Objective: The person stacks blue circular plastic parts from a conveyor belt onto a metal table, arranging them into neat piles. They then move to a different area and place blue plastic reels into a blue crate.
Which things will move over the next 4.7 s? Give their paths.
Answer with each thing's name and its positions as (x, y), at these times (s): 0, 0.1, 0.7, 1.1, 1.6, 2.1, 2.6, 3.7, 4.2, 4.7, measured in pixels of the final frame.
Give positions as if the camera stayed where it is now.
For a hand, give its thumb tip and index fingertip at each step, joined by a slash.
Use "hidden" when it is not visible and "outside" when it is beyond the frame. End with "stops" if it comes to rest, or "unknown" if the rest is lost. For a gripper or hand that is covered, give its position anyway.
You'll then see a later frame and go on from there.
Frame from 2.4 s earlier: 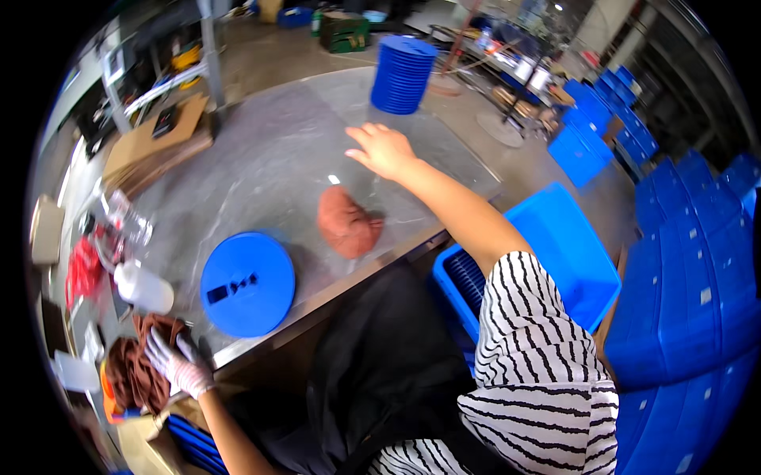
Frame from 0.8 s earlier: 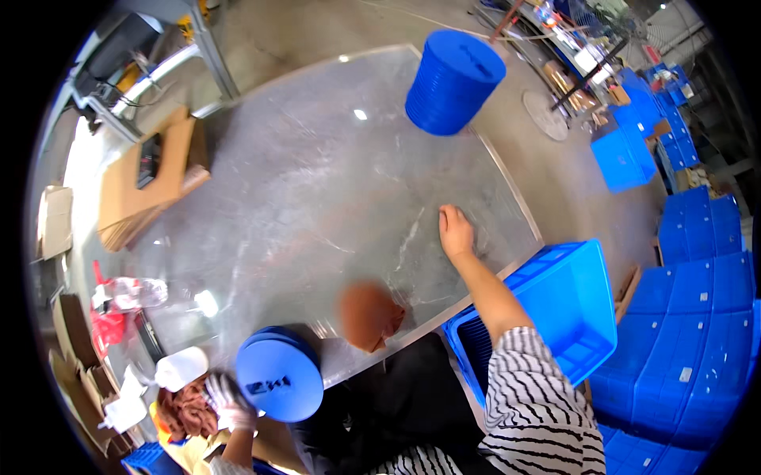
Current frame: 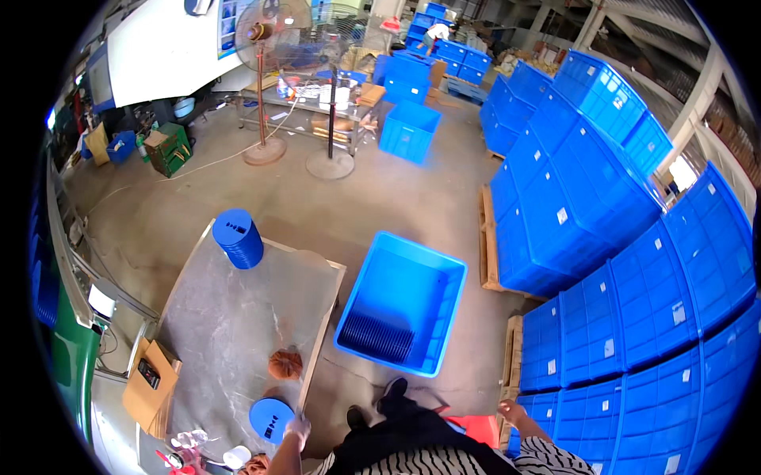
left hand: (311, 430)/(310, 425) (310, 418)/(310, 414) (320, 431)/(322, 427) (386, 394)/(380, 392) (481, 332)/(474, 330) (448, 292)/(441, 293) (453, 249)/(446, 252) (406, 217)/(399, 222) (365, 224)/(360, 226) (362, 217)/(361, 225)
right hand: (502, 409)/(505, 404) (496, 426)/(500, 419) (501, 436)/(497, 438) (514, 400)/(513, 401) (539, 404)/(538, 404) (550, 298)/(548, 300) (529, 279)/(528, 284) (485, 219)/(487, 222) (394, 147)/(393, 148) (321, 148)/(320, 150)

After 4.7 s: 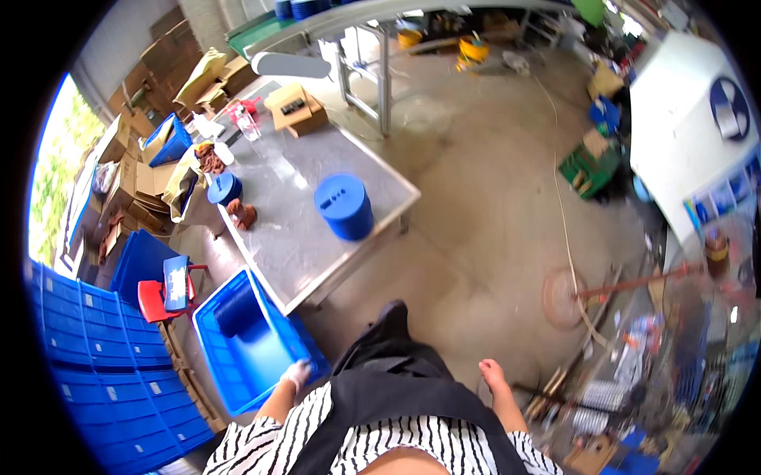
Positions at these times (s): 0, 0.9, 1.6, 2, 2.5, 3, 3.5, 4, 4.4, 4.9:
stack of blue plastic discs: hidden (306, 5) (306, 5) (307, 6) outside outside outside outside (309, 59) (291, 160)
stack of blue plastic discs: hidden outside outside outside outside outside outside outside (319, 73) (298, 163)
left hand: (310, 368)/(309, 362) (407, 175)/(402, 178) (328, 18)/(320, 15) (277, 10)/(281, 16) outside outside outside outside (315, 77)/(299, 93) (309, 180)/(302, 187)
right hand: (480, 364)/(482, 361) (510, 203)/(512, 211) (401, 38)/(394, 42) outside outside outside outside outside (301, 70)/(295, 83) (278, 172)/(281, 185)

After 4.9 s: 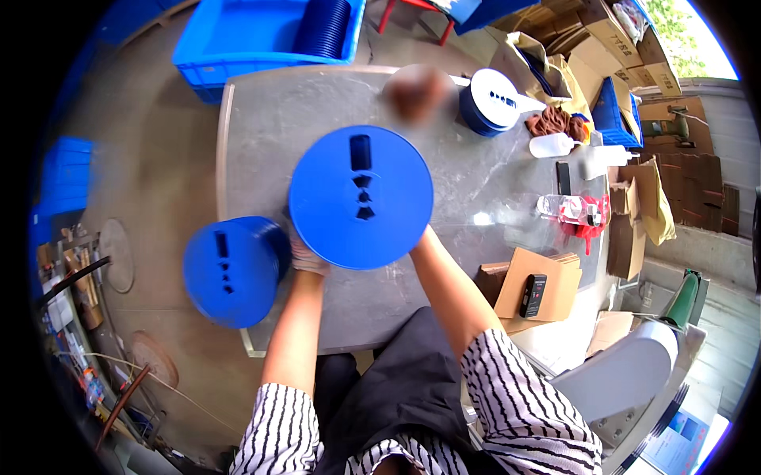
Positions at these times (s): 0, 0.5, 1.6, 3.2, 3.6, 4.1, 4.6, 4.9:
stack of blue plastic discs: (361, 197) (330, 161) stops
stack of blue plastic discs: (359, 214) (316, 190) stops
stack of blue plastic discs: hidden hidden (691, 384) hidden hidden hidden (190, 100) (210, 120)
stack of blue plastic discs: hidden hidden hidden hidden hidden (133, 58) (242, 138) (259, 163)
left hand: (306, 209)/(318, 193) (288, 223)/(302, 211) (729, 376)/(716, 354) unknown
right hand: (393, 171)/(375, 167) (415, 212)/(401, 199) (689, 443)/(684, 422) unknown

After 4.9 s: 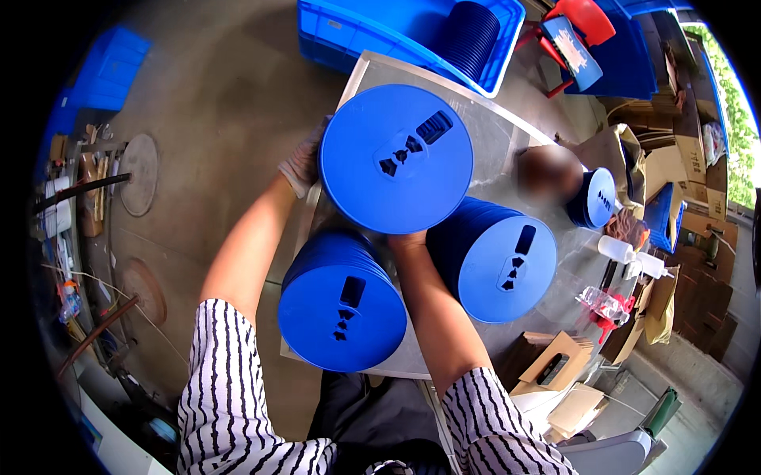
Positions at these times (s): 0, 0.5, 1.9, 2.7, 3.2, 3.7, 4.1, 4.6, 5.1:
stack of blue plastic discs: (396, 158) (396, 138) stops
stack of blue plastic discs: hidden hidden outside outside outside outside (451, 464) (430, 331) (423, 318)
stack of blue plastic discs: outside outside outside outside outside outside (432, 410) (406, 319) (402, 300)
left hand: (325, 117)/(352, 122) (214, 217)/(223, 207) outside outside outside outside (381, 440)/(402, 412) (401, 324)/(401, 305) (345, 351)/(346, 331)
right hand: (401, 186)/(401, 173) (420, 354)/(408, 335) outside outside outside outside (479, 434)/(468, 416) (475, 296)/(453, 278) (470, 385)/(461, 367)

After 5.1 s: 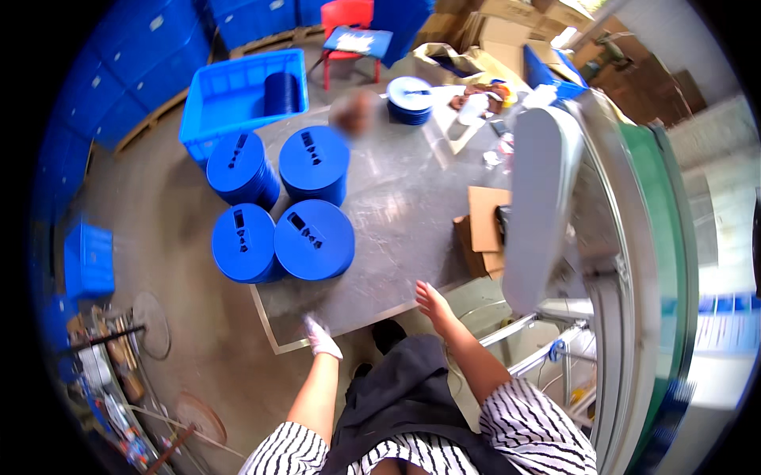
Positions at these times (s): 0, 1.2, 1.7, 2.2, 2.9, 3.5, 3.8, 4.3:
stack of blue plastic discs: (675, 424) (675, 424) (696, 414) (680, 450) hidden hidden (425, 429) (397, 190)
stack of blue plastic discs: (662, 467) (662, 467) (662, 467) (662, 467) (657, 467) outside (358, 449) (372, 206)
left hand: (305, 313)/(310, 308) (691, 430)/(684, 414) (713, 402)/(710, 401) (696, 427)/(694, 423) (691, 452)/(680, 452) unknown
right hand: (429, 285)/(419, 282) (676, 435)/(667, 422) (693, 438)/(693, 422) unknown

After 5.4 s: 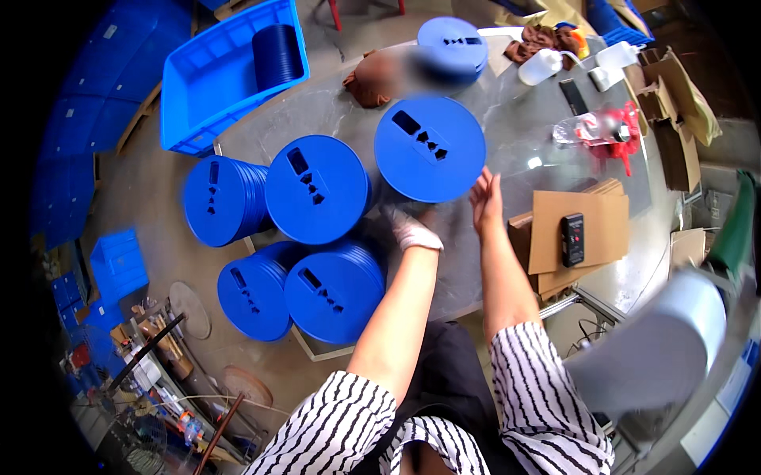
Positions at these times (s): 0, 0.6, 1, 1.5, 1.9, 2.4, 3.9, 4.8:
stack of blue plastic discs: outside outside outside outside outside outside outside (503, 414)
stack of blue plastic discs: outside outside outside outside outside outside (604, 444) (458, 384)
left hand: (390, 195)/(402, 189) (467, 430)/(473, 413) outside outside outside outside outside outside
right hand: (496, 176)/(478, 169) (447, 418)/(447, 409) outside/(470, 474) outside outside outside outside (575, 455)/(548, 440)

